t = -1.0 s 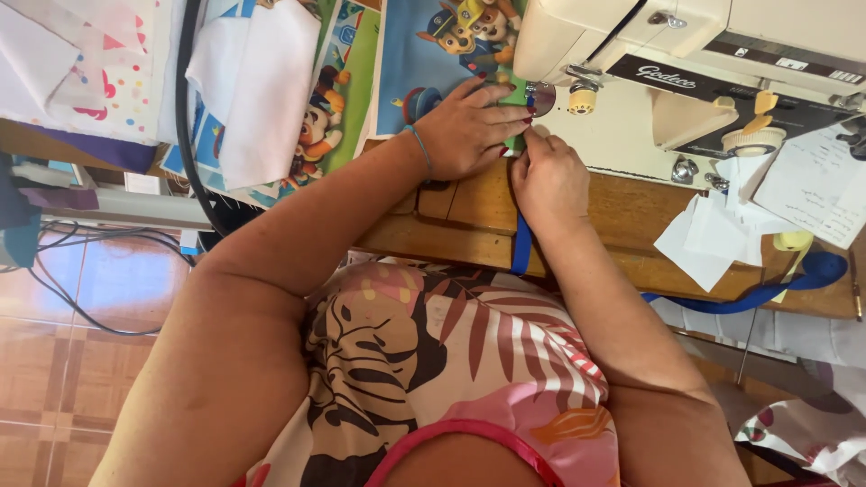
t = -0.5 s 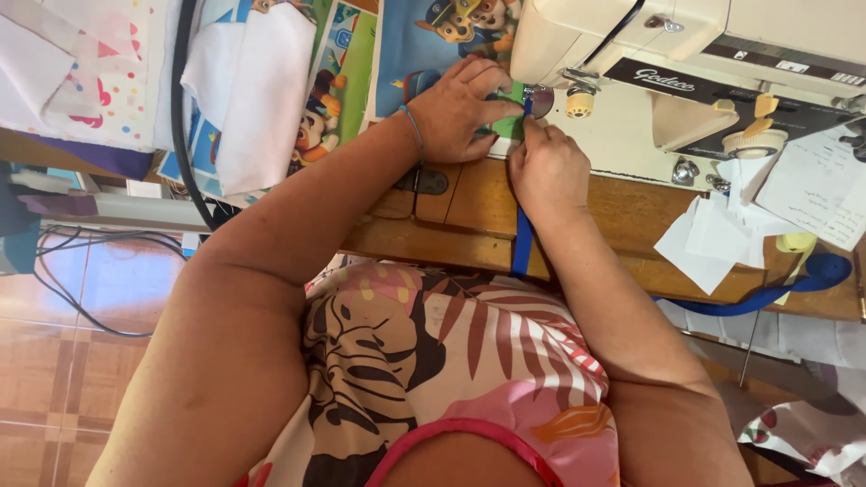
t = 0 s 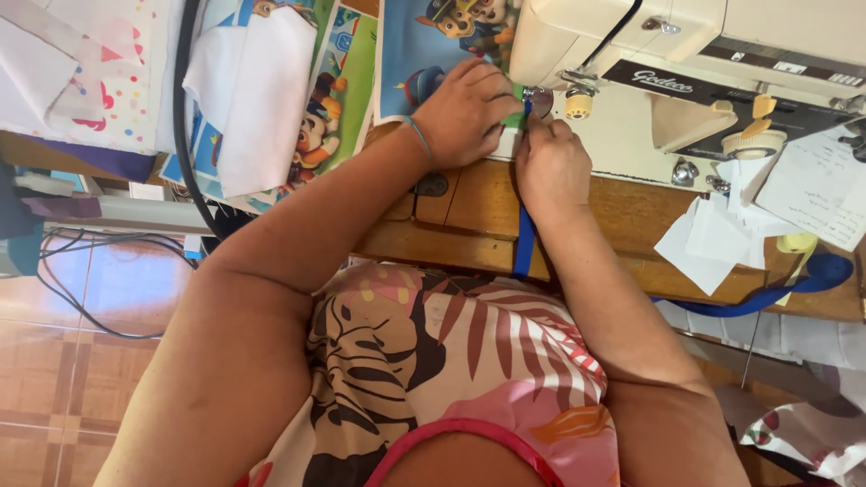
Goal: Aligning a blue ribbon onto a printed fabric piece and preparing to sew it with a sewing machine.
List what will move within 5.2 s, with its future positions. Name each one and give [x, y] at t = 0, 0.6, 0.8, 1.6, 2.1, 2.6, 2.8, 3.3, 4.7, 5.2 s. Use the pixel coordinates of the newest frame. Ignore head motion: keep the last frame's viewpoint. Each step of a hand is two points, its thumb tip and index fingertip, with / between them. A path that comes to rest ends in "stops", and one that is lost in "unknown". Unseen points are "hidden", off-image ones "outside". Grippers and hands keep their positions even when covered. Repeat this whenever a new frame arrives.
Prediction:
blue ribbon: [524, 241] [526, 234] [526, 235] [524, 243] [524, 244] [522, 243] [520, 242] [521, 240] [521, 217] [521, 217]
left hand: [499, 122]/[518, 108] [506, 131]/[525, 112] [507, 134]/[521, 125] [503, 131]/[515, 128] [508, 133]/[516, 129] [513, 143]/[522, 129] [511, 145]/[521, 126] [510, 142]/[524, 113] stops
right hand: [524, 136]/[531, 115] [529, 156]/[534, 131] [528, 155]/[526, 139] [529, 159]/[524, 140] [527, 162]/[517, 144] [523, 162]/[517, 142] [524, 159]/[519, 138] [525, 149]/[519, 129] unknown

